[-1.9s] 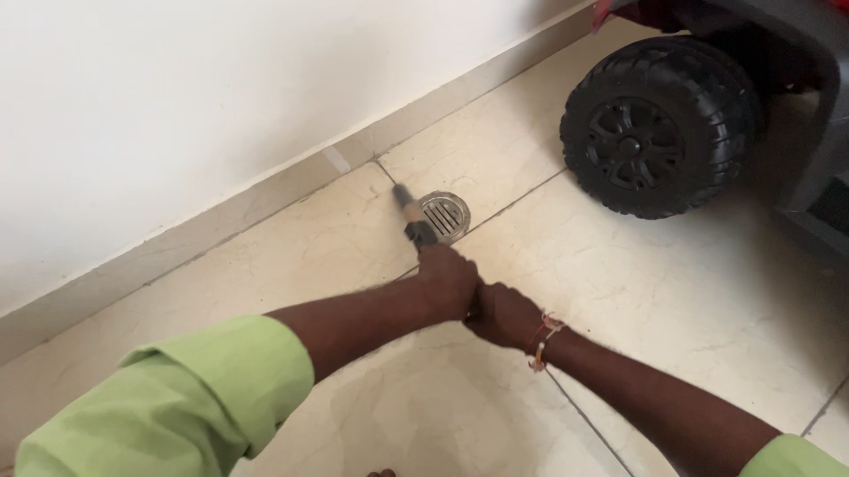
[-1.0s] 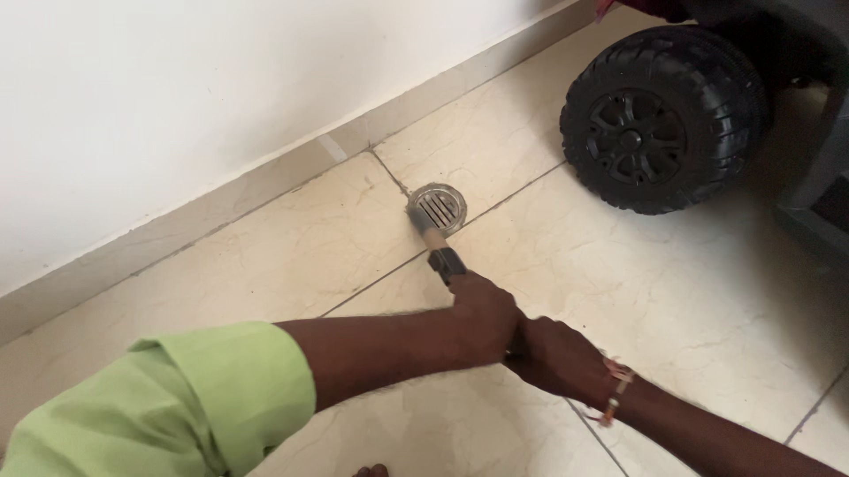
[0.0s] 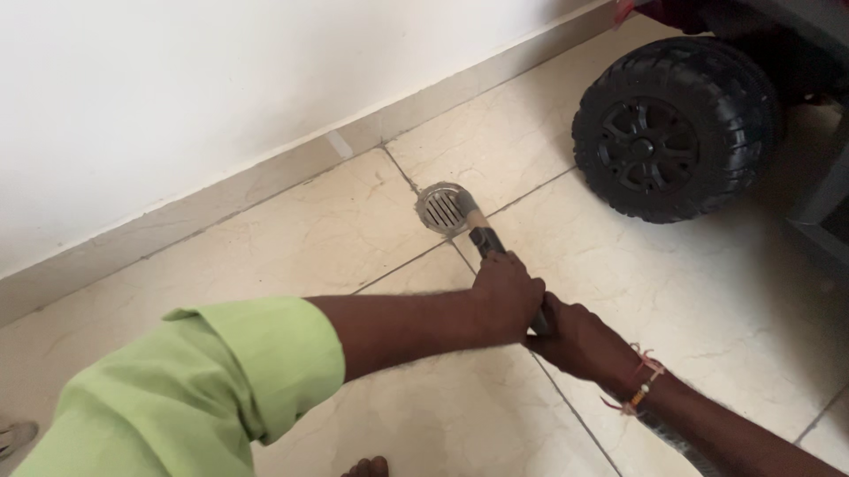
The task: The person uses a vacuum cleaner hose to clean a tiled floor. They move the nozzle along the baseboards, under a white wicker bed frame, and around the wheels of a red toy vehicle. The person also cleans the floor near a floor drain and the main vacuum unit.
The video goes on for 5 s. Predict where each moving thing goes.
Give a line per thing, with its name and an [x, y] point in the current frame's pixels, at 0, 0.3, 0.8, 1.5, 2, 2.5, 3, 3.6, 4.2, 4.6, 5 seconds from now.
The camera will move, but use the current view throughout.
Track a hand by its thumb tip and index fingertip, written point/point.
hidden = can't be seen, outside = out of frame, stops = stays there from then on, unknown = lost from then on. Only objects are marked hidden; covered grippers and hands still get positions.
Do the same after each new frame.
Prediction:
grey vacuum hose with handle and nozzle: [520, 291] [492, 253] [482, 235] [664, 328] [624, 309] [775, 370] outside [723, 325] [792, 403] [680, 345] [759, 469]
left hand: [521, 335]/[519, 292] [484, 279]/[499, 243] [477, 258]/[485, 226] [650, 381]/[674, 342] [601, 372]/[607, 329] [702, 424]/[712, 373] outside [725, 412]/[738, 430] [716, 454]/[684, 433] [646, 428]/[628, 419] outside
right hand: [521, 338]/[535, 312] [491, 293]/[502, 274] [484, 276]/[495, 261] [647, 369]/[669, 359] [605, 322]/[626, 324] [733, 374]/[747, 385] outside [700, 323]/[709, 333] [774, 387]/[820, 397] [665, 335]/[706, 325] [735, 451]/[769, 462]

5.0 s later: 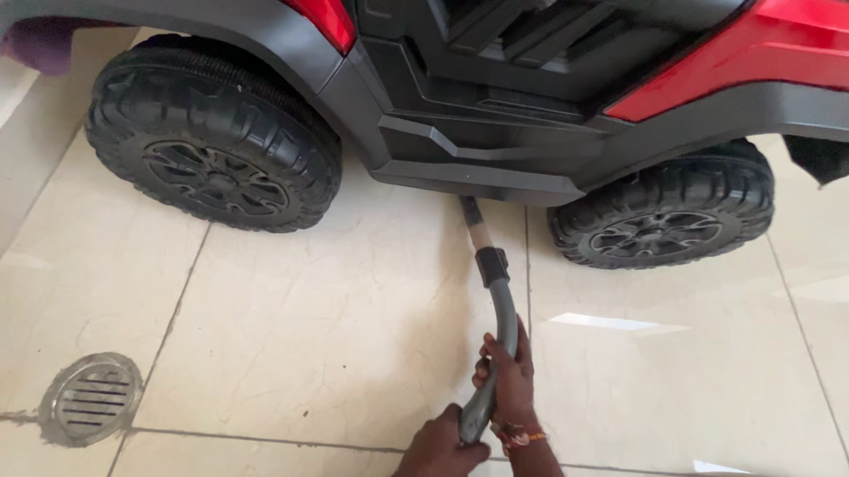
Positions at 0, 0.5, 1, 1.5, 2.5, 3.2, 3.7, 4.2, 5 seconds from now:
grey vacuum hose with handle and nozzle: [507, 334] [441, 357] [526, 347] [429, 349] [464, 380] [457, 364] [514, 393] [457, 340] [518, 359]
left hand: [483, 450]/[461, 429] [451, 437]/[440, 432] [534, 403]/[514, 391] [450, 394]/[443, 401] [470, 428]/[468, 426] [479, 401]/[473, 397] [498, 387]/[489, 387] [543, 384]/[530, 387] [531, 405]/[521, 410]
right hand: [487, 340]/[509, 317] [421, 330]/[442, 290] [513, 311]/[540, 291] [409, 315]/[431, 279] [445, 335]/[469, 297] [455, 328]/[482, 295] [504, 350]/[529, 328] [475, 329]/[500, 302] [507, 313]/[531, 285]

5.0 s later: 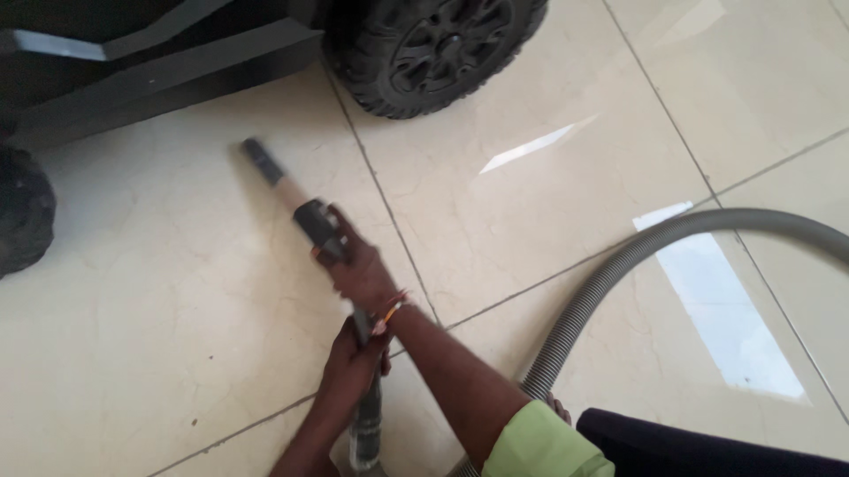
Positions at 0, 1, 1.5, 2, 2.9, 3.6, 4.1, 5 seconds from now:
grey vacuum hose with handle and nozzle: [354, 289] [392, 256] [252, 349] [219, 334] [127, 405] [157, 251] [301, 265] [489, 242]
left hand: [384, 326]/[382, 333] [417, 306]/[409, 307] [307, 371]/[308, 371] [279, 368]/[280, 365] [205, 404]/[218, 405] [206, 276]/[217, 278] [338, 316]/[334, 307] [439, 229]/[423, 226]
right hand: [317, 250]/[337, 202] [364, 225]/[386, 183] [186, 332]/[186, 269] [158, 342]/[154, 276] [51, 434]/[32, 362] [90, 242]/[86, 175] [256, 242]/[280, 191] [443, 221]/[444, 167]

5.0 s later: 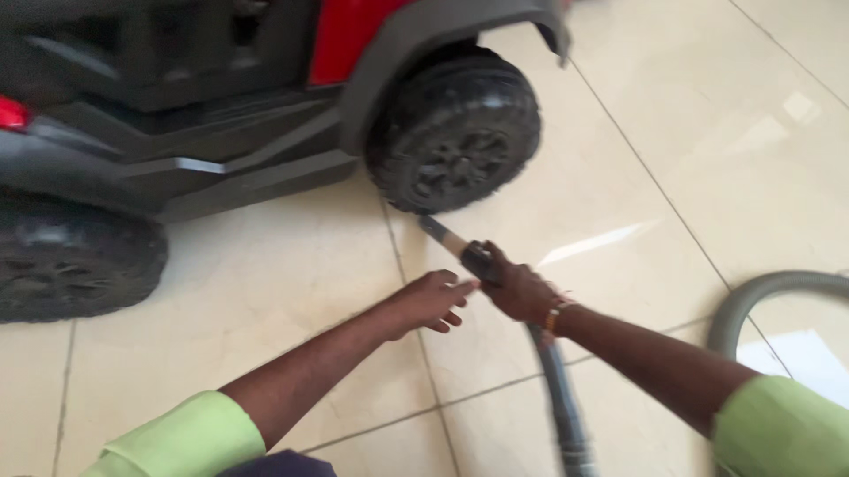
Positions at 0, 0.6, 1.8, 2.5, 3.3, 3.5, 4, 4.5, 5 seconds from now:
grey vacuum hose with handle and nozzle: [528, 311] [504, 309] [604, 231] [625, 187] [617, 168] [605, 163] [599, 149] [523, 179] [499, 198]
left hand: [476, 290]/[466, 289] [575, 332]/[531, 322] [609, 262]/[599, 280] [633, 202]/[624, 221] [632, 168]/[624, 186] [621, 171]/[614, 190] [611, 187]/[602, 197] [545, 238]/[526, 236] [509, 270]/[496, 262]
right hand: [485, 286]/[491, 239] [471, 267]/[477, 259] [609, 215]/[600, 229] [701, 399]/[710, 392] [663, 263]/[672, 266] [635, 164]/[655, 171] [586, 142]/[591, 136] [508, 169]/[517, 150] [479, 183]/[491, 162]

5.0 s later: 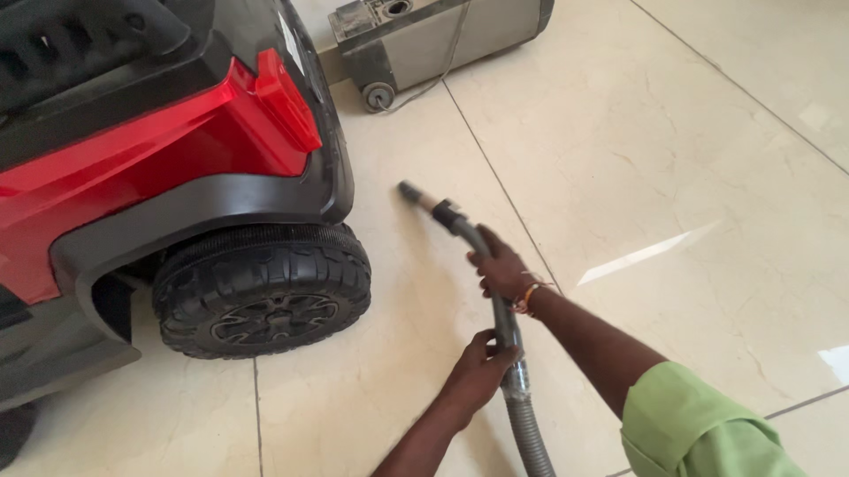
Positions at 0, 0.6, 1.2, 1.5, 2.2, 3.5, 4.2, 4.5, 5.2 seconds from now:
grey vacuum hose with handle and nozzle: [492, 268] [536, 290] [495, 299] [523, 312] [524, 344] [547, 323] [554, 320] [519, 328] [547, 324]
left hand: [515, 350]/[501, 335] [556, 377]/[547, 372] [540, 357]/[532, 361] [564, 387]/[555, 390] [586, 392]/[576, 410] [566, 371]/[568, 376] [569, 375]/[572, 378] [558, 375]/[558, 381] [562, 372]/[565, 375]
right hand: [469, 255]/[479, 226] [514, 272]/[526, 244] [469, 291]/[482, 253] [482, 273]/[507, 242] [476, 295]/[494, 255] [517, 278]/[539, 262] [523, 275]/[548, 259] [486, 292]/[508, 263] [515, 281]/[539, 260]

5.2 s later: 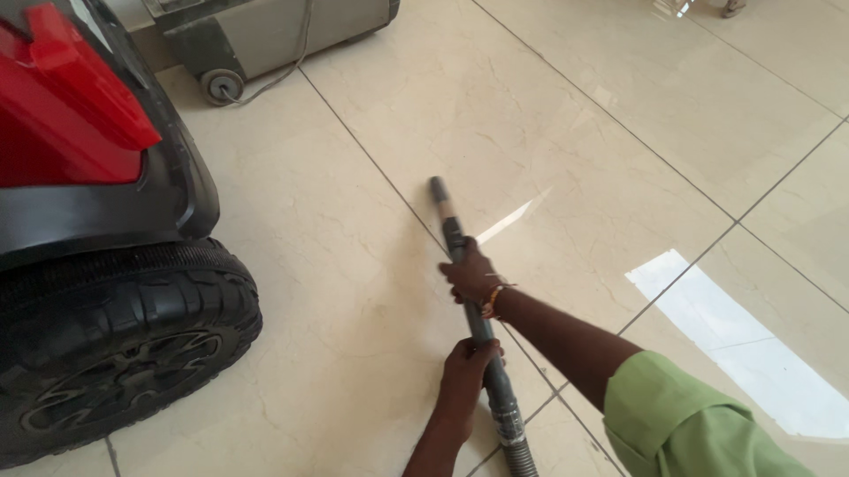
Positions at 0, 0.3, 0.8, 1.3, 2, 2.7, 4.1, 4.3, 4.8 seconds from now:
grey vacuum hose with handle and nozzle: [472, 302] [421, 313] [442, 297] [448, 291] [512, 260] [527, 236] [440, 183] [453, 186] [415, 208]
left hand: [492, 345]/[495, 347] [463, 335]/[464, 341] [458, 341]/[437, 322] [427, 257]/[421, 238] [522, 257]/[534, 253] [513, 216]/[521, 215] [421, 178]/[431, 168] [430, 184]/[440, 173] [396, 208]/[398, 200]
right hand: [438, 266]/[458, 243] [387, 288]/[402, 261] [416, 258]/[435, 245] [423, 247]/[446, 229] [492, 267]/[502, 276] [517, 284]/[533, 301] [442, 205]/[465, 213] [454, 206]/[473, 217] [426, 222]/[441, 230]

